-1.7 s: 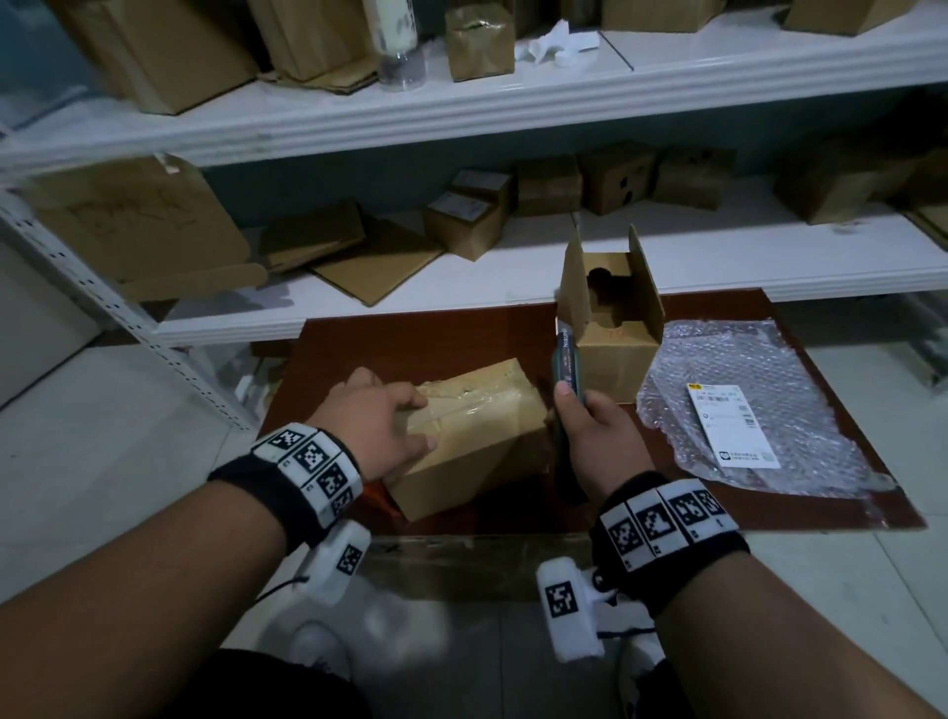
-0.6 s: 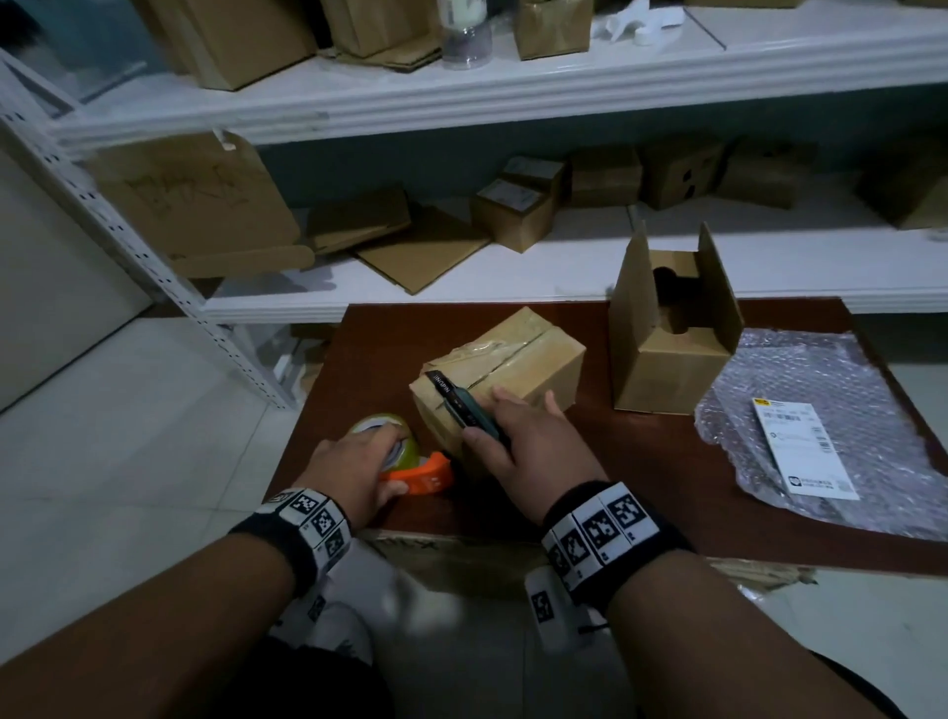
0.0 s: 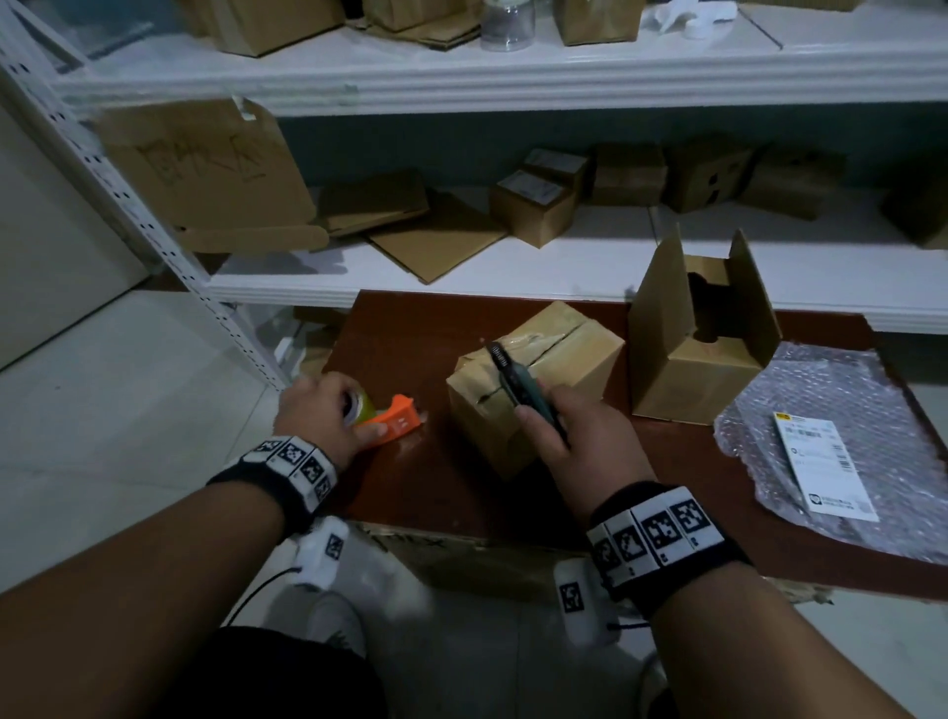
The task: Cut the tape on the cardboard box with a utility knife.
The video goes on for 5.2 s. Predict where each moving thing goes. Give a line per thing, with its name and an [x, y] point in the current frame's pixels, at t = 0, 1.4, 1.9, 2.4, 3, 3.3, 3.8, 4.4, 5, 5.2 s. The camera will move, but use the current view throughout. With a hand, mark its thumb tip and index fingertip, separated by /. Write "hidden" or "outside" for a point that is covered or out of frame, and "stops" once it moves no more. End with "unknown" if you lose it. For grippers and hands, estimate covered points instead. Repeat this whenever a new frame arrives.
taped cardboard box: [536, 378] [522, 410] [524, 410] [524, 410] [524, 411] [524, 412] [533, 412] [525, 411] [513, 407] [507, 405]
dark utility knife: [523, 390] [609, 411] [603, 460] [596, 458] [597, 459] [617, 443] [605, 430] [590, 515] [655, 424] [640, 421]
orange tape dispenser with tape roll: [378, 417] [347, 410] stops
left hand: [383, 427]/[355, 392] [544, 447]/[520, 409] [550, 451]/[526, 402] [550, 452]/[526, 399] [550, 455]/[525, 399] [541, 459]/[518, 329] [553, 483]/[529, 357] [540, 486]/[518, 392] [492, 470]/[498, 428] [473, 471]/[488, 432]
right hand: [520, 408]/[526, 393] [628, 416]/[623, 450] [589, 469]/[625, 473] [585, 466]/[624, 475] [587, 463]/[628, 482] [604, 447]/[642, 463] [621, 431]/[628, 477] [579, 458]/[570, 532] [649, 421]/[645, 446] [637, 440]/[621, 428]

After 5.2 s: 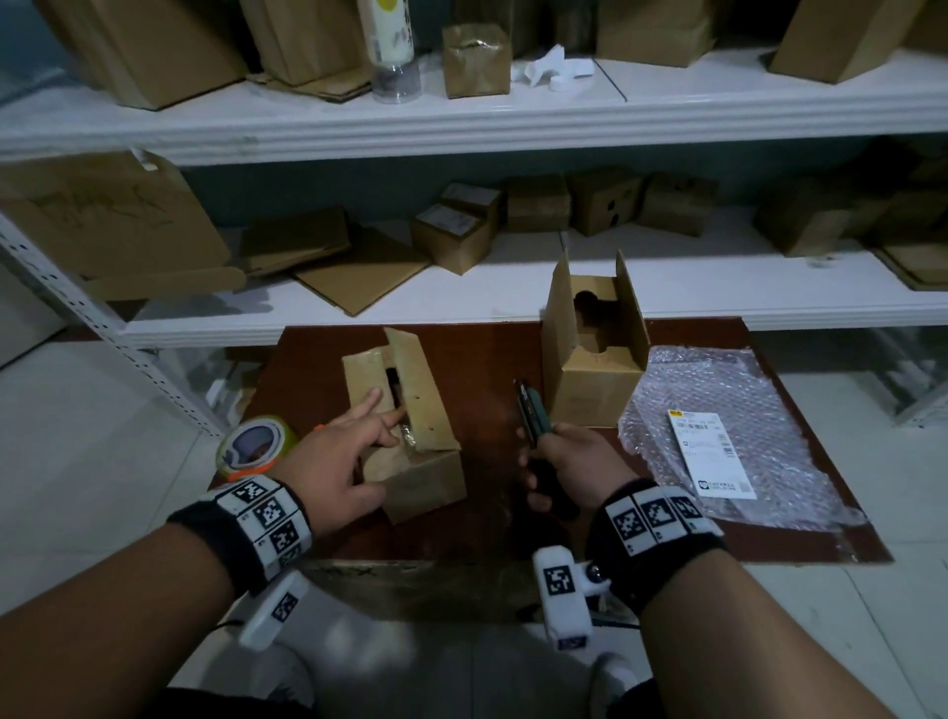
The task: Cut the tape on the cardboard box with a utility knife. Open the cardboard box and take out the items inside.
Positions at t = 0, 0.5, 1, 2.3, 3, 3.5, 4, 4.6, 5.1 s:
taped cardboard box: [407, 427] [399, 425] [395, 418] [408, 451] [415, 471] [412, 469] [410, 467] [424, 458] [410, 447]
dark utility knife: [536, 430] [539, 407] [506, 395] [510, 411] [510, 411] [510, 411] [510, 411] [510, 411] hidden
left hand: [383, 493]/[394, 455] [379, 493]/[387, 451] [373, 491]/[386, 447] [395, 500]/[399, 435] [361, 458]/[370, 394] [339, 473]/[350, 434] [384, 448]/[377, 382] [385, 386]/[368, 404] [339, 395]/[326, 429]
right hand: [533, 447]/[521, 438] [534, 423]/[519, 436] [502, 401]/[515, 411] [405, 482]/[465, 433] [481, 457]/[470, 435] [497, 468]/[473, 431] [450, 485]/[435, 452] [471, 462]/[465, 455] [459, 483]/[452, 469]

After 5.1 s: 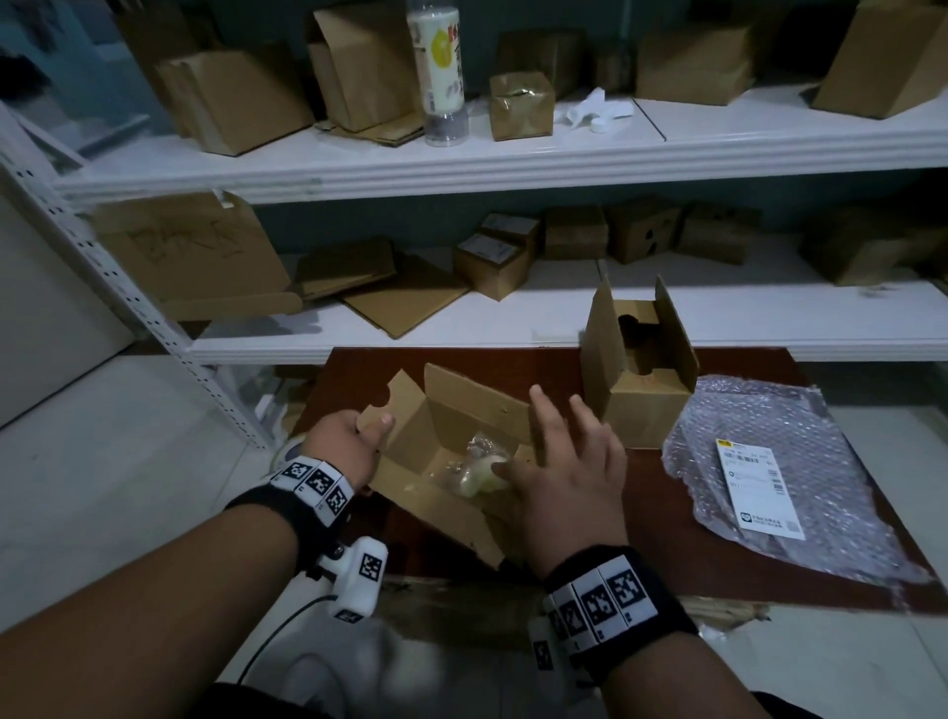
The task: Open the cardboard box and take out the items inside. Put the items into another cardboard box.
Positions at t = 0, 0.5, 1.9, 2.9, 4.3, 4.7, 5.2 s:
taped cardboard box: [452, 467] [458, 465] [483, 462] [446, 430] [401, 332] stops
round white item in plastic wrap: [478, 470] [478, 470] [525, 404] [585, 414] [601, 370] [759, 386] [814, 379]
left hand: [386, 414]/[374, 446] [382, 416]/[355, 433] [462, 432]/[463, 393] [460, 441]/[375, 414] [431, 336]/[387, 310] [605, 325]/[559, 323] [589, 351]/[605, 353]
right hand: [499, 504]/[493, 490] [528, 485]/[524, 484] [541, 455]/[544, 416] [595, 411]/[582, 417] [620, 397]/[601, 397] [762, 412]/[724, 402] [776, 409]/[732, 394]

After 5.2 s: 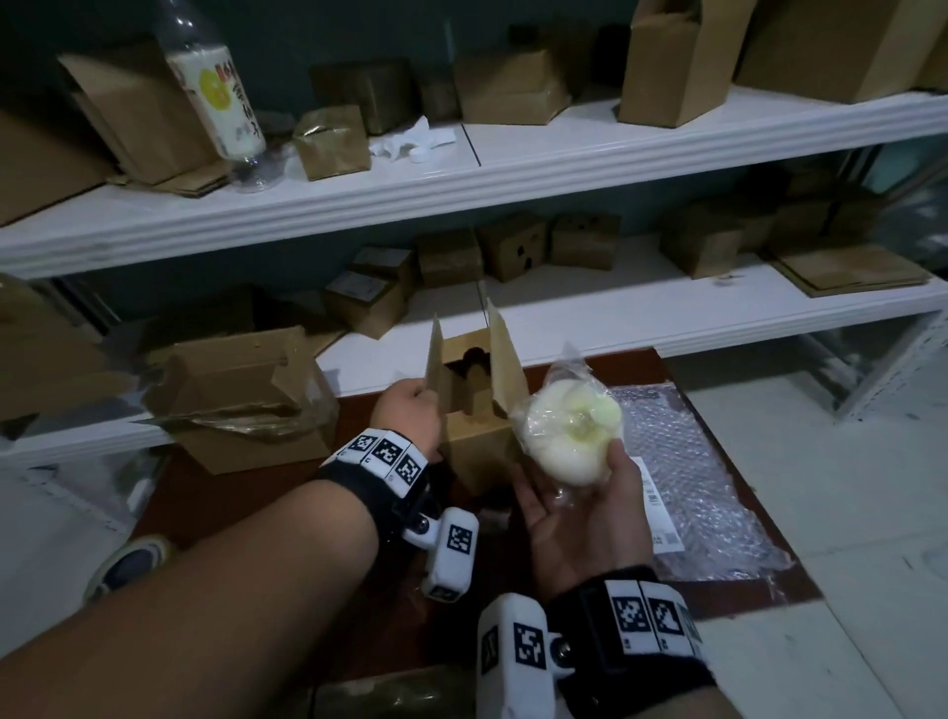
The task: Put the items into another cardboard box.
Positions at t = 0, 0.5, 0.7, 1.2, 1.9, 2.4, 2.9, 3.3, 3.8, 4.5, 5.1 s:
open cardboard box with notched flaps: [477, 403] [291, 490] [253, 551] [289, 587] [291, 583] [288, 576] [252, 602] [310, 556] [298, 515] [325, 490] [324, 526]
round white item in plastic wrap: [570, 428] [432, 464] [404, 471] [424, 447] [408, 455] [413, 461] [425, 452] [505, 437] [452, 458] [443, 469] [398, 440]
left hand: [428, 395]/[446, 394] [207, 502]/[237, 460] [173, 564]/[197, 509] [234, 553]/[212, 474] [247, 576]/[141, 486] [187, 591]/[202, 530] [285, 515]/[268, 523] [317, 582]/[322, 570] [384, 622]/[334, 587] [327, 596]/[335, 554] [305, 612]/[329, 588]
right hand: [603, 435]/[568, 422] [467, 464]/[416, 451] [429, 465]/[372, 466] [439, 460]/[391, 445] [433, 457]/[390, 450] [440, 459]/[395, 450] [454, 454]/[404, 447] [529, 446]/[462, 442] [470, 458]/[421, 465] [465, 463]/[416, 473] [437, 437]/[382, 427]

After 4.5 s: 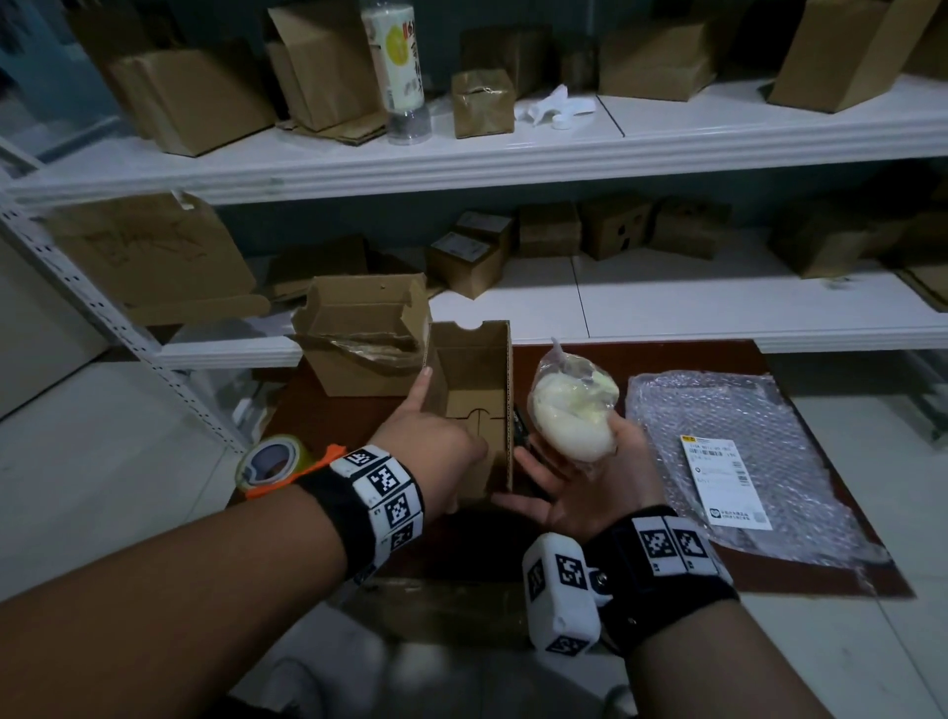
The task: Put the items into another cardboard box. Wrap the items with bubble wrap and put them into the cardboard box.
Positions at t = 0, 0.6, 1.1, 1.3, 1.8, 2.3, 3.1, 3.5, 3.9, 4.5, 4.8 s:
open cardboard box with notched flaps: [471, 408] [468, 437] [461, 433] [444, 427] [432, 424] [454, 400] stops
round white item in plastic wrap: [572, 408] [542, 373] [539, 378] [531, 383] [532, 391] [419, 339] hidden hidden hidden hidden hidden
left hand: [458, 498]/[463, 466] [439, 507]/[455, 494] [412, 503]/[435, 496] [395, 508]/[414, 491] [442, 467]/[425, 415] [423, 336]/[377, 287] [428, 380]/[450, 378] [502, 346]/[512, 342] [579, 445]/[581, 439] [563, 469]/[562, 463] [553, 474]/[551, 469]
right hand: [595, 404]/[544, 409] [584, 374]/[526, 362] [580, 371]/[524, 362] [575, 374]/[525, 365] [571, 380]/[542, 376] [530, 389]/[512, 387] [508, 412]/[495, 408] [642, 391]/[611, 397] [725, 469]/[743, 468] [681, 506]/[679, 507] [694, 498]/[729, 489]

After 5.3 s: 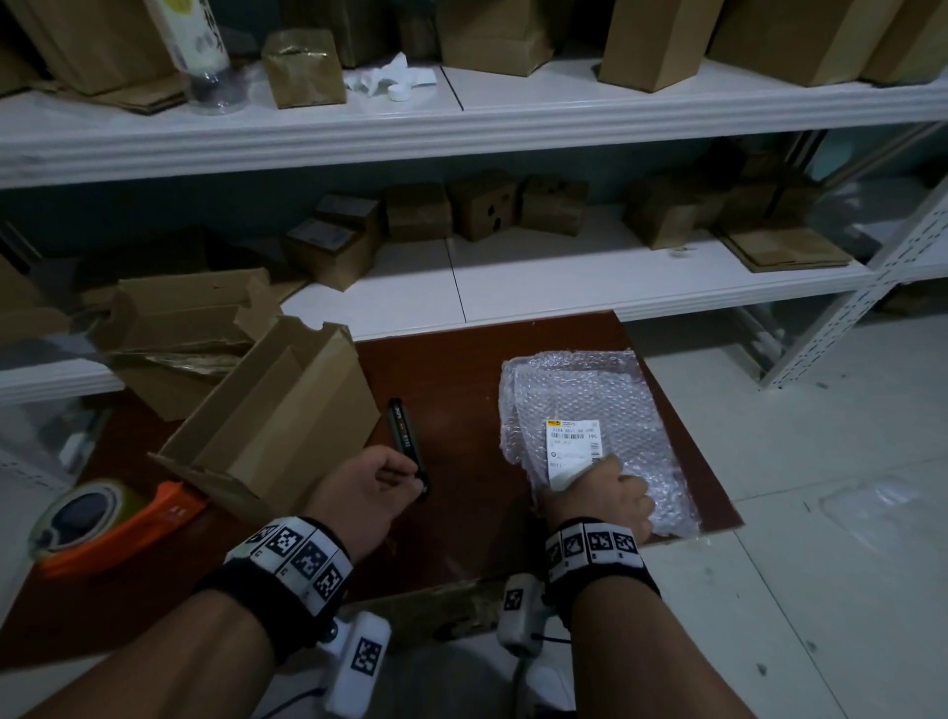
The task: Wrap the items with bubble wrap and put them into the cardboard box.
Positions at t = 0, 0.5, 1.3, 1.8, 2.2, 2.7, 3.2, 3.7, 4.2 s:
white shipping label: [573, 451] [561, 454] [451, 470] stops
bubble wrap sheet: [592, 430] [592, 430] [592, 430] [558, 427] [551, 409] [397, 501] [222, 554] [164, 509] [188, 475]
left hand: [419, 477]/[416, 472] [437, 483]/[433, 479] [409, 490]/[405, 480] [411, 477]/[411, 480] [425, 463]/[422, 458] [425, 478]/[397, 415] [210, 491]/[213, 490] [176, 472]/[125, 417] [223, 455]/[218, 444]
right hand: [534, 478]/[607, 469] [572, 471]/[600, 461] [492, 461]/[504, 465] [565, 470]/[560, 466] [583, 409]/[565, 433] [445, 417]/[442, 432] [324, 481]/[306, 463] [279, 482]/[286, 432] [273, 437]/[265, 421]

